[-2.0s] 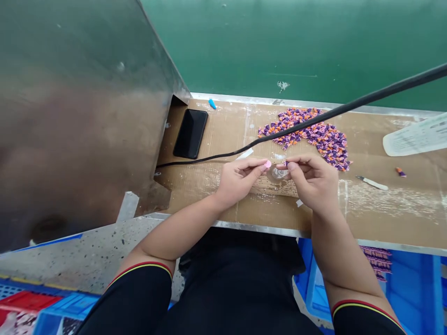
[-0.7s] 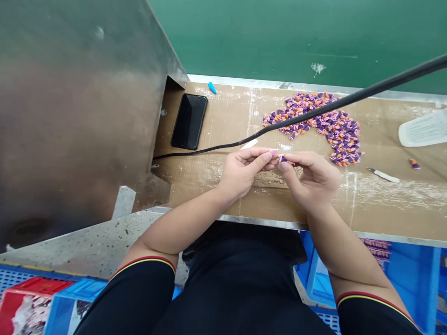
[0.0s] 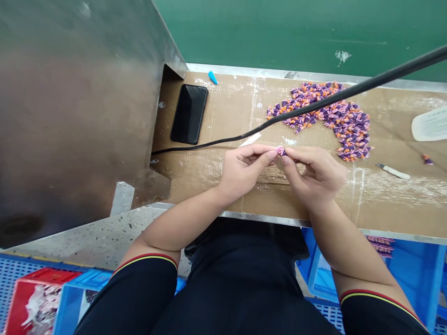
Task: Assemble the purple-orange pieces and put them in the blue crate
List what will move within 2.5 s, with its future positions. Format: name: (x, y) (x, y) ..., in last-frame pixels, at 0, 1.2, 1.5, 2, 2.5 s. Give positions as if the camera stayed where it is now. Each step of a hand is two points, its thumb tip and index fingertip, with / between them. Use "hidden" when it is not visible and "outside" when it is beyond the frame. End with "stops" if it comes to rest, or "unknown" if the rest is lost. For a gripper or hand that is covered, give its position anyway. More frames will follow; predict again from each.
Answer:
purple-orange piece: (284, 152) (285, 152) (283, 153) (283, 152) (334, 172)
small pink disc: (279, 150) (283, 150) (281, 151) (281, 150) (331, 171)
left hand: (285, 153)/(283, 151) (279, 171)/(291, 143) (276, 175)/(288, 143) (273, 175)/(289, 145) (268, 165)/(282, 135)
right hand: (281, 157)/(279, 156) (284, 156)/(281, 158) (283, 156)/(282, 159) (282, 156)/(281, 158) (338, 173)/(332, 174)

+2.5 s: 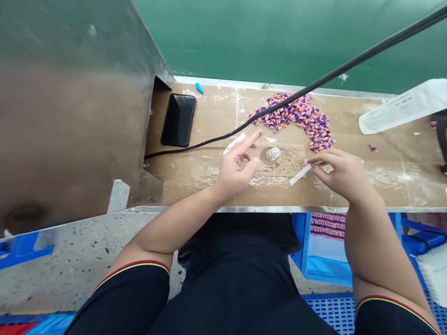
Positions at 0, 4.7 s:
left hand: (254, 159)/(263, 132) (206, 208)/(203, 208)
right hand: (311, 162)/(307, 164) (285, 152)/(280, 154)

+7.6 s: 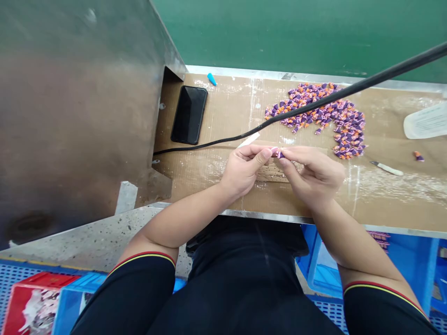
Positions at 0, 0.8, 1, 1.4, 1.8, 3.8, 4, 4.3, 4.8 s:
purple-orange piece: (279, 154) (279, 156) (283, 153) (283, 153) (284, 152) (390, 258) (384, 256) stops
left hand: (275, 150)/(275, 151) (279, 160)/(281, 161) (281, 164)/(286, 157) (280, 165)/(290, 155) (282, 162)/(289, 151) (269, 152)/(260, 143) (271, 152)/(261, 146) (266, 151)/(258, 146) (267, 152)/(262, 149)
right hand: (279, 159)/(276, 156) (277, 161)/(276, 162) (280, 161)/(278, 161) (281, 159)/(279, 162) (282, 156)/(279, 157) (389, 259)/(385, 256) (385, 257)/(382, 254) unknown

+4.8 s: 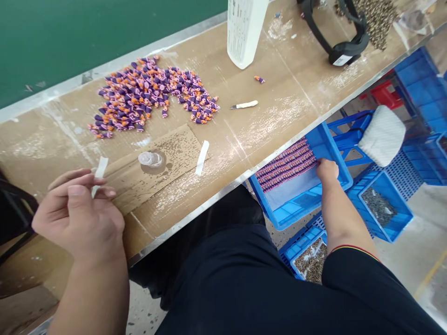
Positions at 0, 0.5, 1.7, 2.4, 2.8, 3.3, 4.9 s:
left hand: (86, 191)/(92, 186) (89, 189)/(91, 185) (89, 187)/(95, 187) (92, 192)/(94, 188) (88, 193)/(88, 188) (93, 190)/(92, 185) (94, 180)/(116, 181)

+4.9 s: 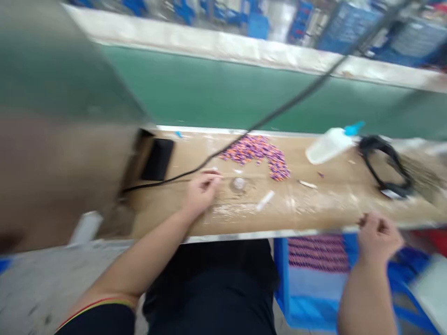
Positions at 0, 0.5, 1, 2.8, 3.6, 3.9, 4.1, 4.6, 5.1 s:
white squeeze bottle with blue nozzle: (330, 145) (315, 183) (298, 222) (335, 143) (324, 147) stops
purple-orange piece: hidden hidden hidden hidden hidden (250, 171) (245, 178) (244, 180) (248, 180)
left hand: (224, 177)/(227, 183) (239, 184)/(234, 185) (228, 183)/(231, 184) unknown

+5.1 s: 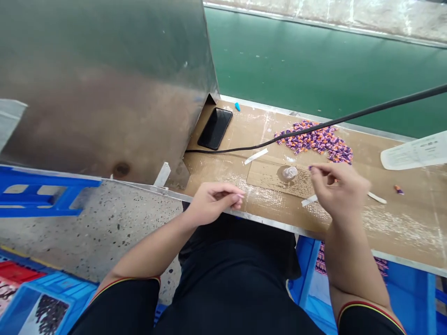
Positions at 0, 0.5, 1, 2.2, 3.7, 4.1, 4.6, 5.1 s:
purple-orange piece: (310, 168) (304, 158) (292, 163) (293, 162) (287, 162) (286, 162) (289, 161) (289, 160)
left hand: (245, 194)/(245, 197) (290, 153)/(284, 160) (283, 161)/(285, 160) (284, 154)/(280, 159) (286, 160)/(283, 162) (286, 165)/(286, 165) (282, 171)/(291, 159) (283, 172)/(292, 159)
right hand: (311, 168)/(308, 170) (304, 159)/(301, 157) (296, 163)/(294, 161) (296, 160)/(293, 162) (285, 166)/(284, 160) (283, 168)/(284, 164) (287, 166)/(287, 162) (288, 164)/(287, 161)

